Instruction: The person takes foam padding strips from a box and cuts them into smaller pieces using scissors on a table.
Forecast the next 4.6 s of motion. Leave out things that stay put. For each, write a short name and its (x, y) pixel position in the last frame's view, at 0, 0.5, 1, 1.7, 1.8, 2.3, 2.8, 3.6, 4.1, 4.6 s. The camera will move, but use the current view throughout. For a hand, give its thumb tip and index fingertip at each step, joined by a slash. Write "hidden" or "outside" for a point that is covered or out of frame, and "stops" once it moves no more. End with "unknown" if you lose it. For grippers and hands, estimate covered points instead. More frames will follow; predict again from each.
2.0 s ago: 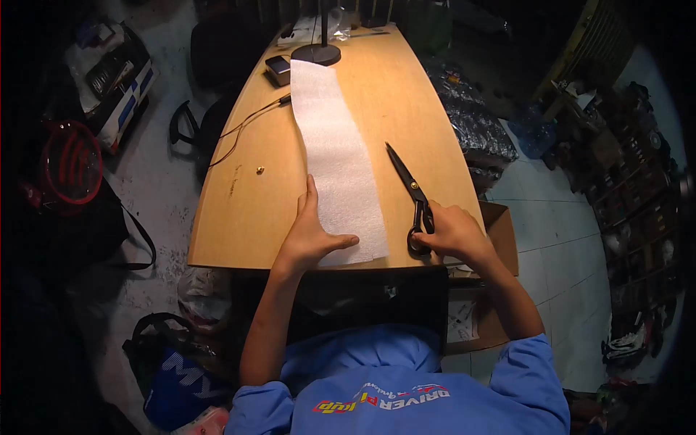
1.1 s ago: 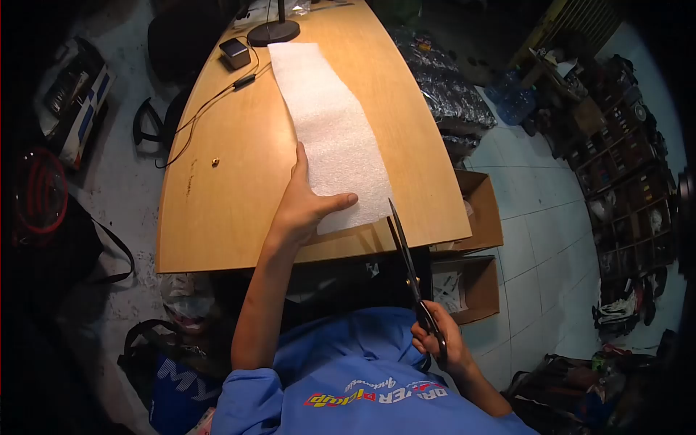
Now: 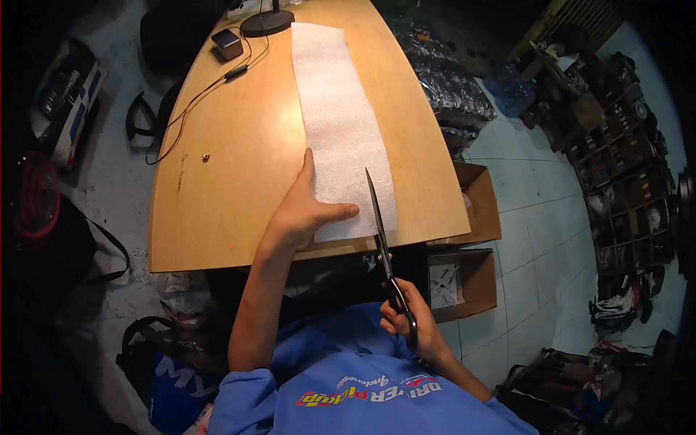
large black scissors: (386, 257) (382, 254) (376, 253) (377, 244) (376, 244) (373, 246) (370, 239) (365, 232) (365, 233) (362, 241)
white foam padding strip: (340, 130) (340, 128) (333, 127) (341, 130) (339, 131) (334, 135) (337, 142) (334, 142) (333, 141) (325, 144)
left hand: (361, 209)/(317, 150) (345, 196)/(325, 188) (342, 195)/(321, 185) (344, 205)/(324, 189) (343, 205)/(323, 190) (318, 165)/(309, 175) (323, 173)/(315, 174) (322, 176)/(314, 175) (321, 175)/(314, 175) (305, 146)/(305, 156)
right hand: (389, 316)/(386, 284) (374, 314)/(381, 285) (367, 309)/(376, 283) (373, 298)/(376, 274) (371, 297)/(374, 275) (367, 301)/(374, 277) (365, 292)/(370, 269) (357, 285)/(363, 265) (357, 286)/(362, 267) (357, 295)/(364, 272)

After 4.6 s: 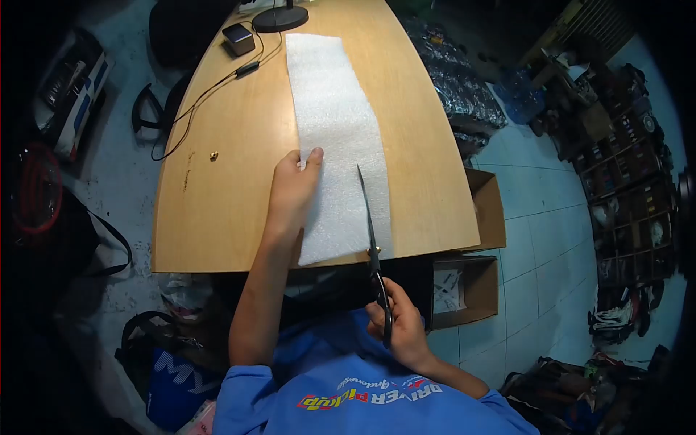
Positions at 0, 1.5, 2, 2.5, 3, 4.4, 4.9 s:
large black scissors: (374, 251) (376, 234) (375, 241) (378, 238) (378, 235) (373, 217) (369, 230)
white foam padding strip: (339, 149) (344, 156) (338, 157) (338, 159) (343, 165) (347, 169) (340, 173)
left hand: (318, 151)/(318, 160) (323, 161)/(322, 160) (312, 141)/(314, 151) (307, 141)/(308, 149) (318, 145)/(322, 146) (328, 152)/(332, 158) (315, 132)/(314, 133)
right hand: (367, 307)/(373, 282) (372, 287)/(375, 276) (369, 299)/(374, 290) (378, 298)/(377, 278) (379, 294)/(378, 275) (368, 271)/(373, 249) (364, 282)/(372, 256)

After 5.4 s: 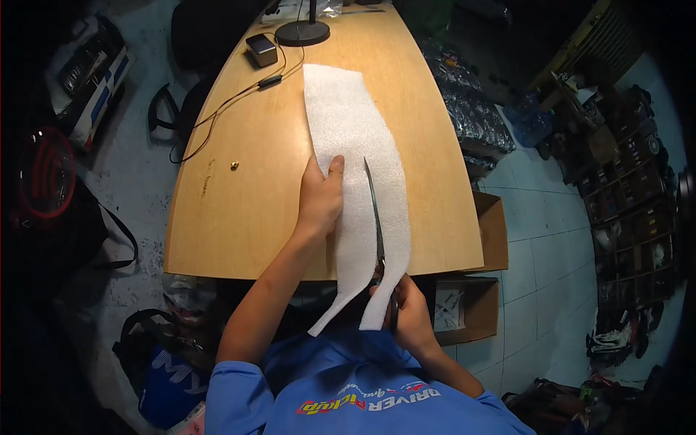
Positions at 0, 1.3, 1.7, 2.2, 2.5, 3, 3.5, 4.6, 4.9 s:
large black scissors: (381, 244) (390, 224) (379, 230) (378, 223) (380, 219) (375, 226) (376, 222) (363, 214) (361, 208)
white foam padding strip: (358, 196) (361, 197) (356, 197) (357, 198) (355, 196) (343, 196) (348, 207) (340, 218) (336, 218)
left hand: (339, 156)/(339, 151) (345, 155)/(350, 159) (336, 145)/(337, 141) (341, 149)/(341, 144) (343, 153)/(347, 149) (321, 123)/(328, 131) (329, 129)/(329, 133) (306, 123)/(312, 128) (307, 128)/(316, 132)
right hand: (375, 290)/(377, 273) (377, 268)/(380, 259) (373, 281)/(376, 265) (373, 278)/(375, 262) (372, 270)/(380, 271) (371, 278)/(381, 293) (373, 274)/(375, 265) (357, 278)/(370, 249) (359, 266)/(366, 247)

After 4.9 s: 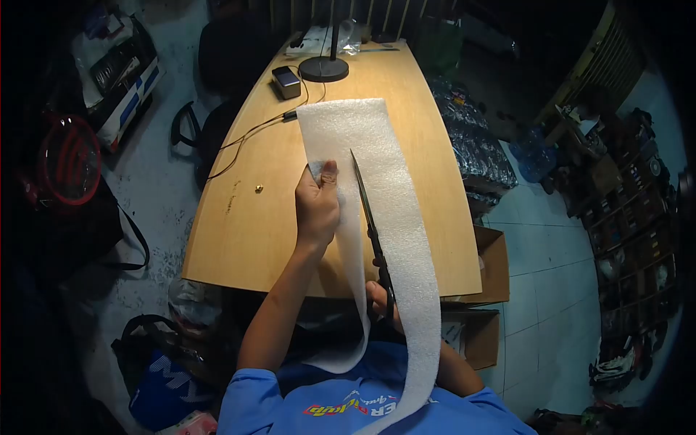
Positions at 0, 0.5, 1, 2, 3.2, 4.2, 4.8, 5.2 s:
large black scissors: (373, 234) (354, 151) (343, 135) (337, 127) (417, 160) (382, 295) (377, 295) (377, 287)
white foam padding strip: (351, 241) (331, 192) (316, 192) (303, 187) (345, 197) (359, 191) stops
left hand: (332, 162)/(339, 166) (327, 113)/(336, 121) (322, 118)/(328, 126) (285, 113)/(288, 116) (343, 270)/(342, 258) (368, 251)/(367, 254) (351, 236)/(355, 253) (353, 231)/(354, 250)
right hand: (369, 284)/(375, 269) (347, 188)/(359, 203) (339, 165)/(346, 164) (334, 149)/(335, 157) (412, 189)/(410, 196) (380, 336)/(379, 321) (369, 334)/(376, 327) (369, 326)/(371, 320)

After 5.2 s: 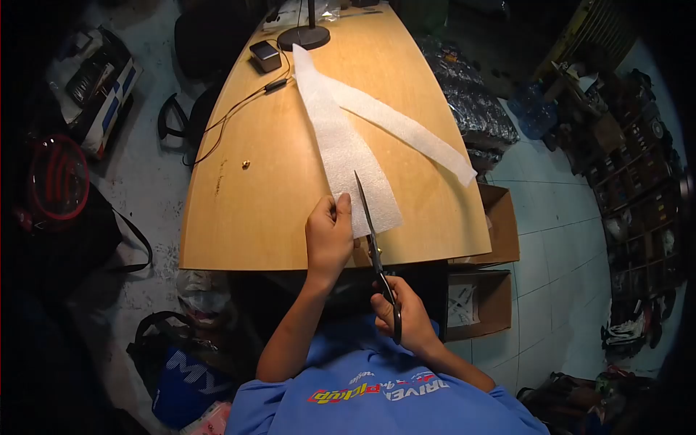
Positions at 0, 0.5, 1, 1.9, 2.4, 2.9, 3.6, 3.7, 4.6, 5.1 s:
large black scissors: (376, 253) (365, 255) (361, 253) (359, 236) (361, 234) (352, 241) (350, 239) (353, 234) (343, 234) (341, 227)
white foam padding strip: (345, 153) (331, 158) (322, 161) (328, 168) (329, 167) (324, 184) (329, 197) (334, 202) (326, 212) (319, 204)
left hand: (345, 195)/(348, 216) (325, 183)/(326, 207) (312, 177)/(320, 199) (322, 182)/(326, 202) (325, 175)/(326, 195) (302, 157)/(308, 174) (301, 156)/(307, 167) (305, 159)/(310, 168) (295, 156)/(305, 172) (284, 157)/(299, 170)
right hand: (371, 297)/(374, 289) (361, 299)/(368, 288) (358, 297)/(367, 285) (355, 279)/(362, 275) (354, 278)/(363, 269) (348, 286)/(362, 271) (346, 283)/(358, 274) (347, 278)/(358, 272) (340, 279)/(355, 271) (337, 276)/(350, 264)

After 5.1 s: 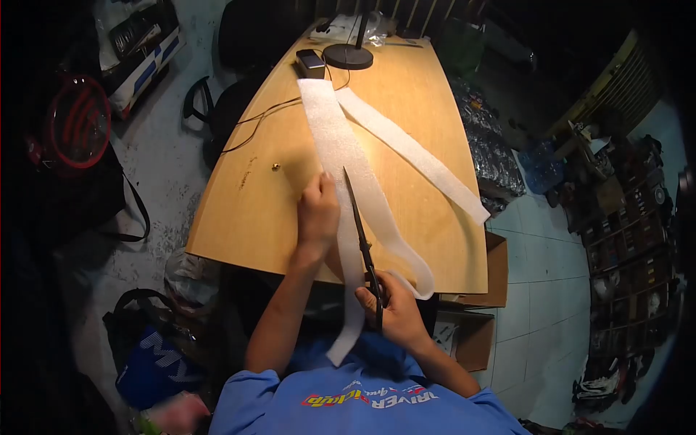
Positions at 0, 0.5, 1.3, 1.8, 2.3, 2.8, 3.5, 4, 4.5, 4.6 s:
large black scissors: (365, 247) (366, 240) (364, 232) (354, 162) (352, 139) (344, 147) (351, 139) (345, 145) (349, 131) (341, 139)
white foam padding strip: (346, 222) (352, 228) (349, 223) (340, 186) (323, 177) (330, 176) (321, 196) (318, 211) (345, 211) (349, 206)
left hand: (324, 170)/(333, 185) (330, 164)/(336, 181) (324, 142)/(329, 160) (325, 100)/(328, 115) (323, 98)/(327, 118) (315, 91)/(318, 108) (325, 99)/(330, 116) (318, 97)/(324, 110) (286, 89)/(288, 97) (273, 81)/(274, 90)
right hand: (356, 292)/(365, 283) (356, 290)/(368, 273) (352, 283)/(366, 265) (346, 197)/(353, 209) (343, 169)/(354, 182) (339, 179)/(346, 183) (349, 169)/(352, 178) (341, 177)/(349, 182) (341, 162)/(345, 175) (340, 168)/(338, 182)

